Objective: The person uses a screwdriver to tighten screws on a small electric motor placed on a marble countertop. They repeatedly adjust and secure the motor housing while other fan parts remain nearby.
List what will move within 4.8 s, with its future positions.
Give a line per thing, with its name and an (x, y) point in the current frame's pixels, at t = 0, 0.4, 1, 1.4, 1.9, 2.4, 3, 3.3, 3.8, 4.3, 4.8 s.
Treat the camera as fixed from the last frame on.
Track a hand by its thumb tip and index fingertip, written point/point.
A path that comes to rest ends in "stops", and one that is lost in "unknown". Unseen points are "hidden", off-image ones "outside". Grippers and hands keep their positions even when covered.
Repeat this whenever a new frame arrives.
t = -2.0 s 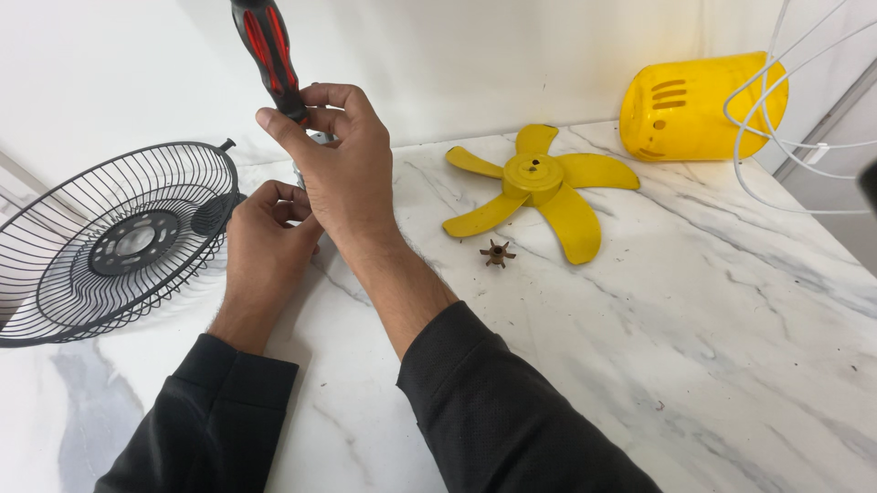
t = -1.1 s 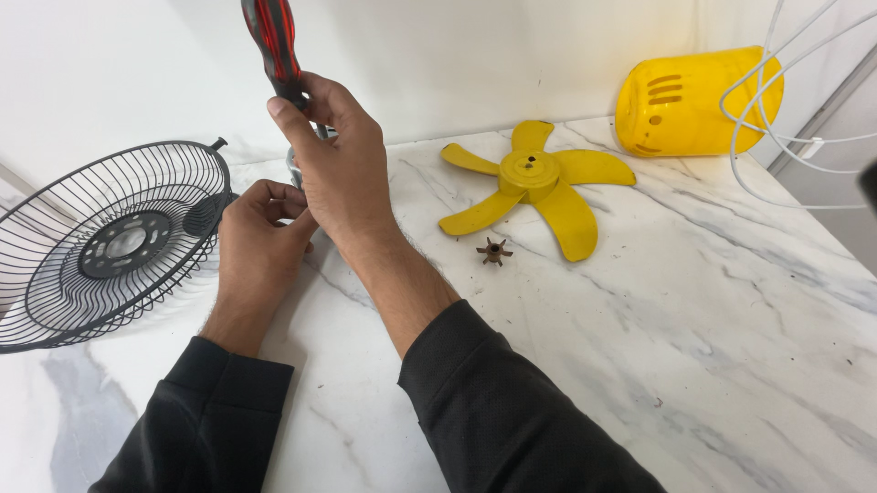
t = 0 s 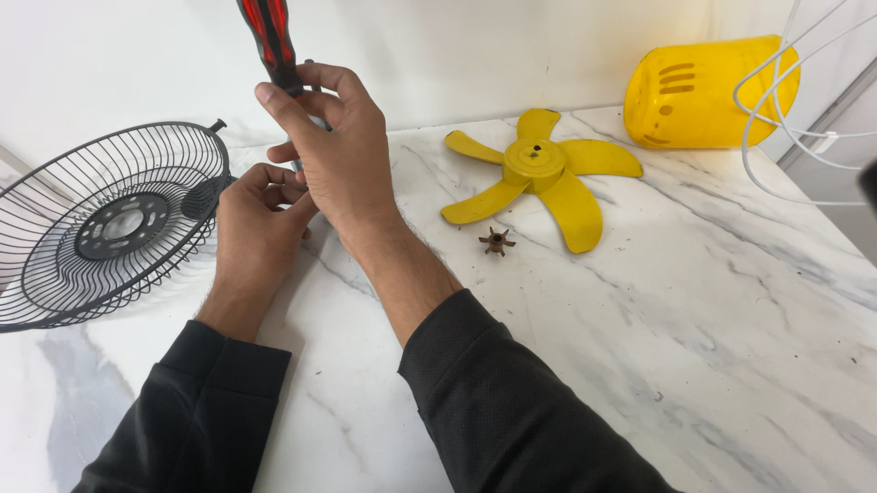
red and black screwdriver: (284, 74) (292, 75) (327, 83) (375, 90) (385, 117) (361, 129) (357, 131) (352, 133) (351, 131) (354, 133) (360, 131)
left hand: (323, 193)/(306, 195) (320, 192)/(303, 193) (311, 177)/(296, 187) (307, 181)/(286, 174) (299, 177)/(292, 173) (299, 171)/(293, 172) (293, 175)/(287, 178) (291, 170)/(278, 174) (298, 181)/(290, 181) (300, 179)/(293, 175) (282, 173)/(270, 165)
right hand: (264, 93)/(291, 77) (263, 89)/(291, 73) (288, 100)/(300, 82) (338, 86)/(356, 74) (346, 121)/(353, 118) (318, 135)/(324, 133) (318, 137)/(325, 137) (313, 142)/(326, 138) (310, 143)/(325, 137) (316, 144)/(330, 138) (322, 143)/(335, 134)

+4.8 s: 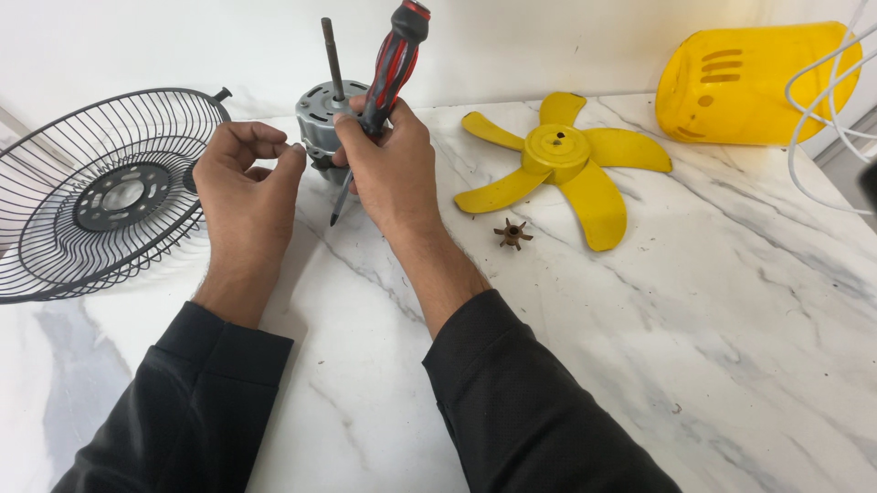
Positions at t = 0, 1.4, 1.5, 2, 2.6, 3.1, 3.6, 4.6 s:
left hand: (294, 148)/(282, 138) (329, 205)/(285, 166) (330, 205)/(285, 174) (292, 209)/(304, 196) (308, 209)/(322, 204) (313, 224)/(331, 210) (301, 220)/(315, 194) (294, 149)/(217, 101)

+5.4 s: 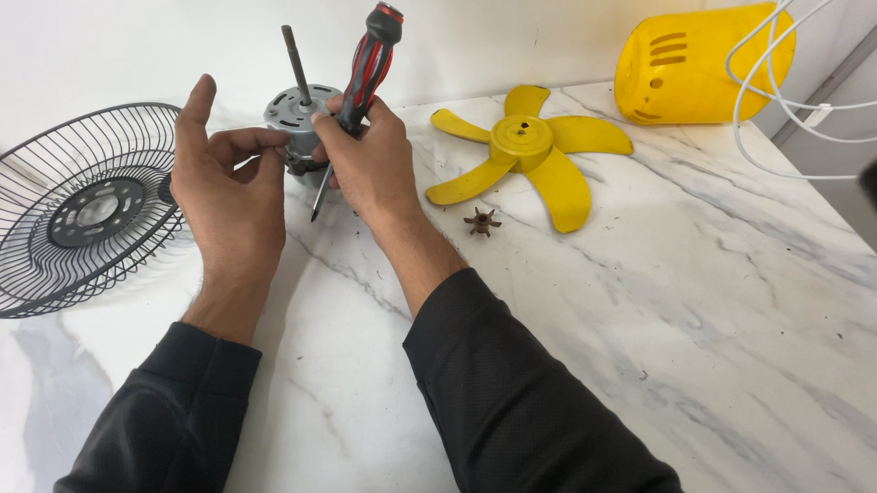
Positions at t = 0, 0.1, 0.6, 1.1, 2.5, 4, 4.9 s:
red and black screwdriver: (354, 107) (353, 106) (352, 106) (352, 107) (334, 35) (272, 29) (279, 40)
left hand: (271, 152)/(206, 84) (274, 155)/(210, 84) (279, 158)/(231, 103) (301, 160)/(261, 141) (290, 162)/(277, 153) (297, 169)/(287, 159) (304, 170)/(291, 163)
right hand: (316, 119)/(329, 110) (315, 117)/(328, 112) (316, 117)/(328, 110) (316, 119)/(326, 113) (298, 45)/(318, 34) (260, 70)/(283, 17) (253, 46)/outside

